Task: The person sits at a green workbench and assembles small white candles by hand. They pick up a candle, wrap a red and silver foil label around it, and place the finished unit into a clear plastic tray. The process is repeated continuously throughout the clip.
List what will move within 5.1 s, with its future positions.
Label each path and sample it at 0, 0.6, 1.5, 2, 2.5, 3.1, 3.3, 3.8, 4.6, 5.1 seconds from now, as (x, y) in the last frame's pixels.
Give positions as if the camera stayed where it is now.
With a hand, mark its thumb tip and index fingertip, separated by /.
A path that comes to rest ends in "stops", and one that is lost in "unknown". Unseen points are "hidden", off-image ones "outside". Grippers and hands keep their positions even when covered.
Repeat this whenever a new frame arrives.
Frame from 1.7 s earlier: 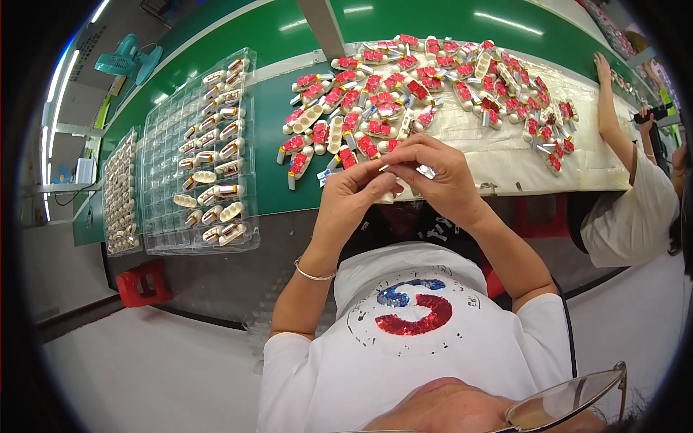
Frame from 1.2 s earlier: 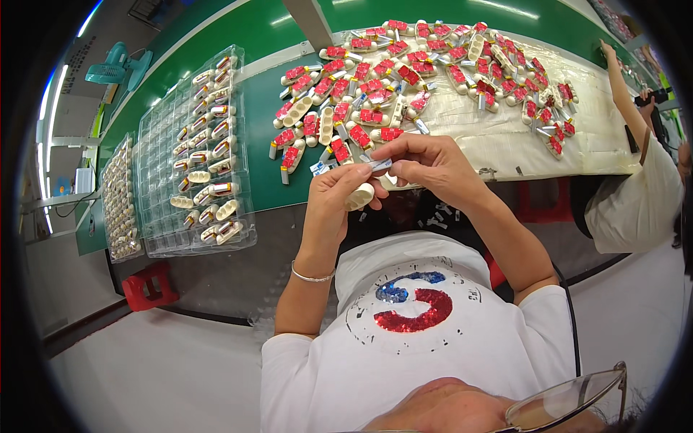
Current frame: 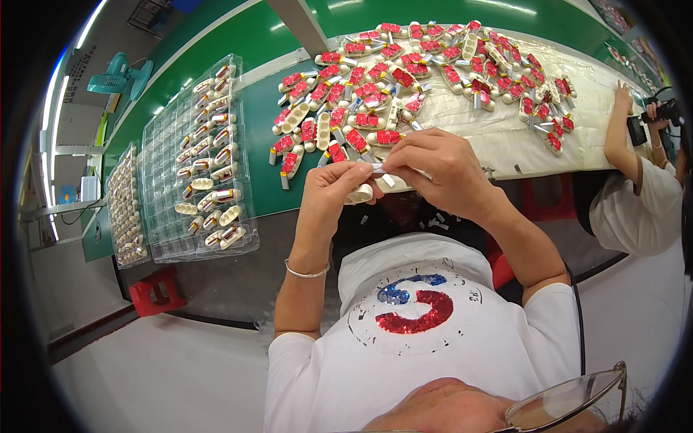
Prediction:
white candle with red and silver foil label: (362, 192) (368, 192) (369, 166) (374, 177) (384, 172) (376, 169) (376, 161) (372, 153) (387, 158) (342, 194)
left hand: (365, 164)/(377, 174) (373, 169)/(390, 172) (386, 181)/(373, 146) (386, 190)/(375, 157) (368, 173)/(365, 155) (365, 181)/(361, 159) (363, 170)/(362, 150) (347, 161)/(349, 142) (365, 170)/(361, 149) (374, 193)/(368, 173)
right hand: (395, 171)/(397, 165) (411, 163)/(399, 155) (399, 168)/(389, 149) (400, 181)/(385, 161) (391, 185)/(381, 157) (384, 176)/(378, 162) (382, 168)/(376, 151) (377, 164)/(375, 150) (387, 162)/(380, 129) (384, 181)/(372, 153)

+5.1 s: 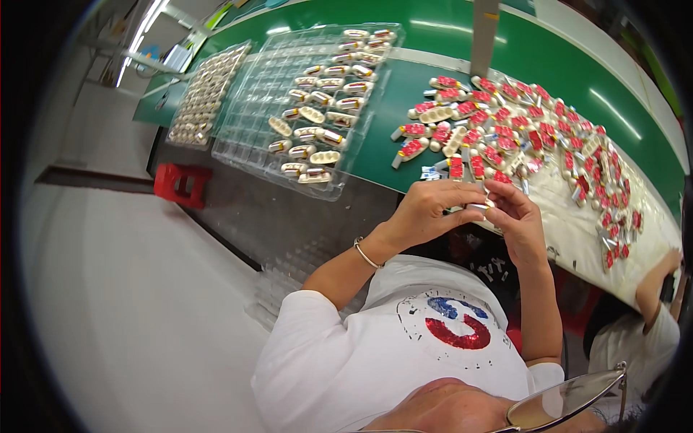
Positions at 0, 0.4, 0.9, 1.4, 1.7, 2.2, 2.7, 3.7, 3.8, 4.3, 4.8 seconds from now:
white candle with red and silver foil label: (479, 204) (281, 155) (266, 164) stops
white candle with red and silver foil label: (532, 167) (532, 167) (532, 167) (532, 167) (523, 167) (500, 193) (490, 203) (471, 210) (472, 215) (493, 211) (499, 195)
left hand: (475, 216)/(481, 197) (286, 157)/(281, 148) (263, 159)/(265, 158) (368, 141)/(372, 137) (511, 173)/(519, 150) (505, 185)/(507, 184) (502, 189)/(501, 189) (495, 191)/(498, 193) (497, 195)/(500, 199) (500, 187)/(507, 187) (501, 209)/(503, 181)
right hand: (486, 212)/(486, 184) (533, 185)/(527, 168) (569, 192)/(567, 181) (541, 164)/(543, 153) (543, 176)/(546, 163) (523, 196)/(517, 181) (519, 204)/(510, 188) (515, 195)/(517, 192) (528, 190)/(522, 183) (514, 203)/(519, 184) (520, 204)/(528, 179)

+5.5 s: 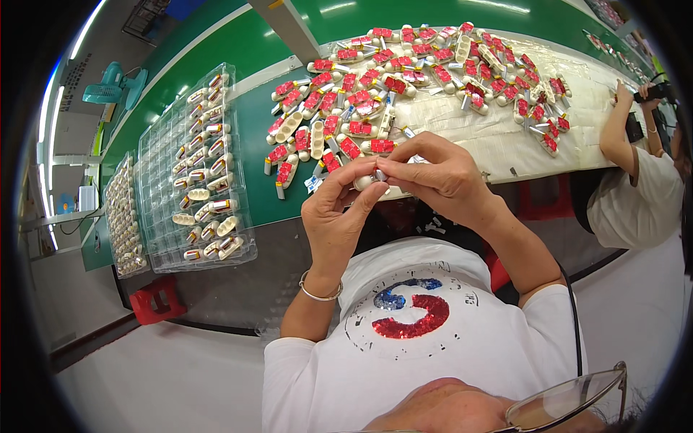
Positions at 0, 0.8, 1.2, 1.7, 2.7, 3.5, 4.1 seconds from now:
white candle with red and silver foil label: (369, 180) (393, 175) (371, 179) (259, 212) (175, 261) stops
white candle with red and silver foil label: (387, 121) (387, 121) (387, 121) (387, 121) (387, 121) (371, 166) (378, 194)
left hand: (384, 188)/(372, 163) (374, 190)/(360, 171) (351, 179)/(352, 163) (278, 210)/(268, 197) (177, 257)/(170, 245) (384, 164)/(381, 130) (375, 173)/(380, 160)
right hand: (391, 183)/(378, 171) (388, 177)/(379, 158) (388, 161)/(373, 158) (393, 140)/(378, 121) (418, 121)/(417, 113) (400, 160)/(388, 143) (399, 165)/(383, 152)

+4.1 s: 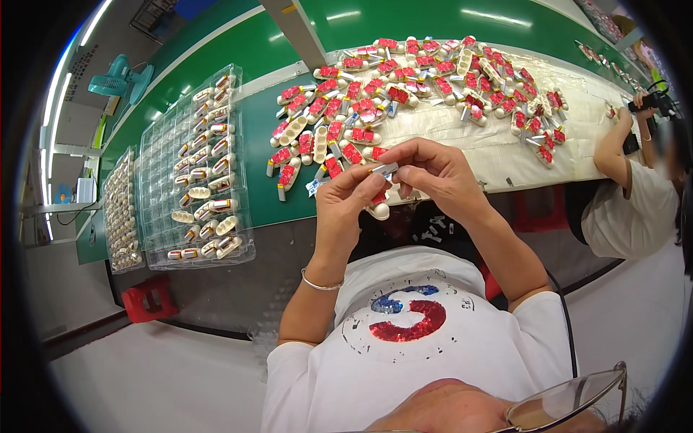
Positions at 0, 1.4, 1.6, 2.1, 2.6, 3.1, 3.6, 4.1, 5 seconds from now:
white candle with red and silver foil label: (378, 200) (370, 211) (377, 208) (385, 211) (389, 210) (380, 200) (382, 184) (363, 191) (356, 182)
left hand: (375, 179)/(380, 167) (383, 178)/(387, 192) (388, 180)/(396, 192) (397, 185)/(405, 190) (392, 182)/(408, 185) (377, 191)/(385, 156) (382, 198)/(365, 163) (342, 176)/(364, 159) (364, 193)/(352, 160)
right hand: (399, 172)/(384, 159) (401, 167)/(402, 163) (409, 157)/(408, 161) (419, 163)/(414, 163) (411, 182)/(401, 162) (390, 176)/(383, 162) (396, 159)/(388, 142) (393, 177)/(384, 159) (383, 191)/(368, 171)

